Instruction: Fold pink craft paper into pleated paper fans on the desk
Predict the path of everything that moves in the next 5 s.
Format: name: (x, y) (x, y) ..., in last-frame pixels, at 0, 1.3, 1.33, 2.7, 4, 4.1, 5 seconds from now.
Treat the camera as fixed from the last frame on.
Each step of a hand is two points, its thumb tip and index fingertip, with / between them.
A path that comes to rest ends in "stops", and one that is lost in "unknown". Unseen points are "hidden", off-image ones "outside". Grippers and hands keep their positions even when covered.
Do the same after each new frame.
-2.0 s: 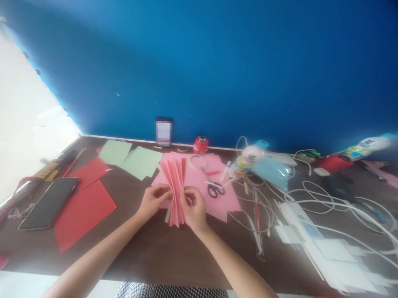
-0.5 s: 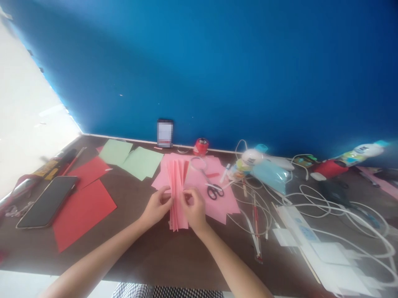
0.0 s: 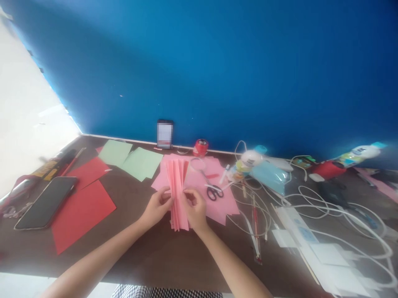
left hand: (177, 197)/(178, 188) (177, 199)/(178, 189) (177, 199)/(178, 188) (176, 199)/(176, 196) stops
right hand: (182, 194)/(182, 194) (182, 196)/(178, 194) (182, 196)/(177, 193) (183, 196)/(180, 192) (181, 196)/(179, 193) (181, 196)/(180, 193) (179, 199)/(173, 196)

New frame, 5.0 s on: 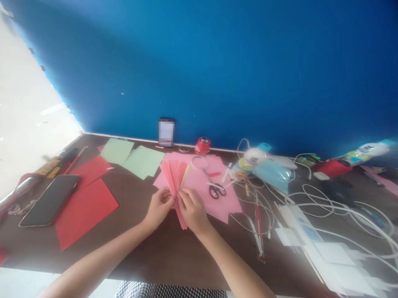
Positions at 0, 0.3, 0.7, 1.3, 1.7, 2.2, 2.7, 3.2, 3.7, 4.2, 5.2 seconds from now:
pleated pink paper stack with red and green layers: (176, 191) (176, 190) (177, 191) (175, 191) (176, 191) (177, 193) (177, 194) (177, 193) (178, 193) (178, 194) (165, 194)
left hand: (177, 195)/(177, 192) (176, 194)/(177, 189) (176, 194)/(178, 187) stops
right hand: (181, 197)/(175, 194) (181, 194)/(178, 190) (185, 193)/(179, 191) (180, 194)/(175, 191) (179, 192)/(179, 190) (180, 195)/(182, 192) (182, 192)/(179, 193) (181, 192)/(178, 192) (181, 192)/(180, 192) (180, 193)/(180, 193) (178, 200)/(181, 201)

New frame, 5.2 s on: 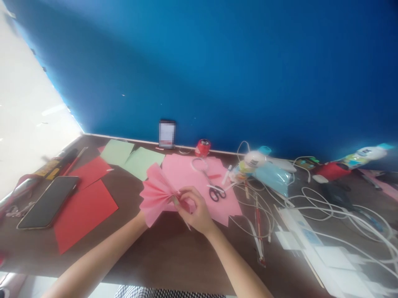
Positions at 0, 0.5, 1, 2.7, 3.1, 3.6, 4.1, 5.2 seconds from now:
pleated pink paper stack with red and green layers: (165, 196) (164, 197) (166, 195) (171, 215) (177, 215) (176, 216) (174, 215) (174, 219)
right hand: (178, 203)/(181, 203) (181, 201)/(180, 201) (176, 202)/(176, 203) (178, 216)/(175, 210) (183, 213)/(178, 210) (182, 215)/(174, 212) stops

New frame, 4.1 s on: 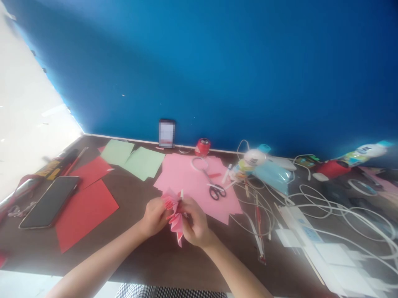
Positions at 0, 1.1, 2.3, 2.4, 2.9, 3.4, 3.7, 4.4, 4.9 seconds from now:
pleated pink paper stack with red and green layers: (175, 214) (174, 217) (167, 189) (167, 188) (165, 187) (165, 182) (164, 183) (175, 198) (175, 190)
left hand: (169, 206)/(172, 211) (176, 220)/(176, 212) (163, 182)/(163, 185) (163, 181)/(162, 184) (158, 178)/(158, 179) (166, 183)/(167, 180) (167, 183)/(168, 179) (174, 189)/(170, 174) (160, 182)/(161, 175)
right hand: (183, 214)/(177, 212) (182, 214)/(177, 211) (179, 199)/(177, 196) (179, 198)/(178, 193) (177, 203)/(165, 200) (186, 195)/(180, 186) (182, 197)/(182, 185) (182, 191)/(183, 184) (193, 184)/(195, 180)

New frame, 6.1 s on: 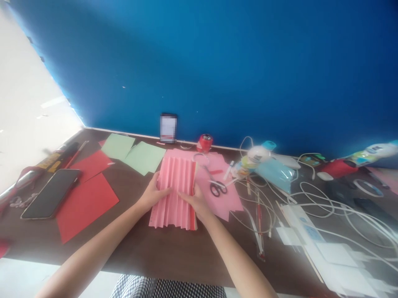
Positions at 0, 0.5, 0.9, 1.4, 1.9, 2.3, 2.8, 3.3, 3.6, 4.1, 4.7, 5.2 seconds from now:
left hand: (172, 187)/(167, 171) (173, 188)/(168, 171) (173, 190)/(169, 171) (176, 188)/(171, 170) (176, 188)/(172, 169) (176, 190)/(170, 169) (175, 192)/(169, 170) (176, 189)/(172, 169) (176, 190)/(175, 172) (176, 190)/(175, 175) (176, 189)/(177, 177) (177, 190)/(177, 178)
right hand: (179, 191)/(184, 178) (179, 191)/(181, 183) (176, 192)/(178, 185) (179, 191)/(180, 186) (180, 190)/(180, 186) (181, 189)/(182, 187) (177, 191)/(178, 188) (180, 189)/(182, 185) (181, 191)/(184, 187) (181, 190)/(183, 187) (182, 188)/(184, 186) (182, 190)/(182, 184)

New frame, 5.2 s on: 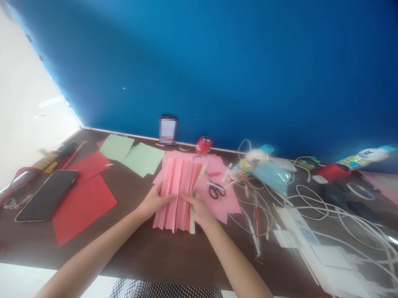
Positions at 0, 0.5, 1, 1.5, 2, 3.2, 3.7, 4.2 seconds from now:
left hand: (176, 193)/(176, 180) (176, 196)/(178, 182) (177, 194)/(178, 183) (177, 193)/(175, 177) (177, 196)/(178, 181) (175, 196)/(175, 182) (174, 196)/(175, 194) (171, 192)/(172, 187)

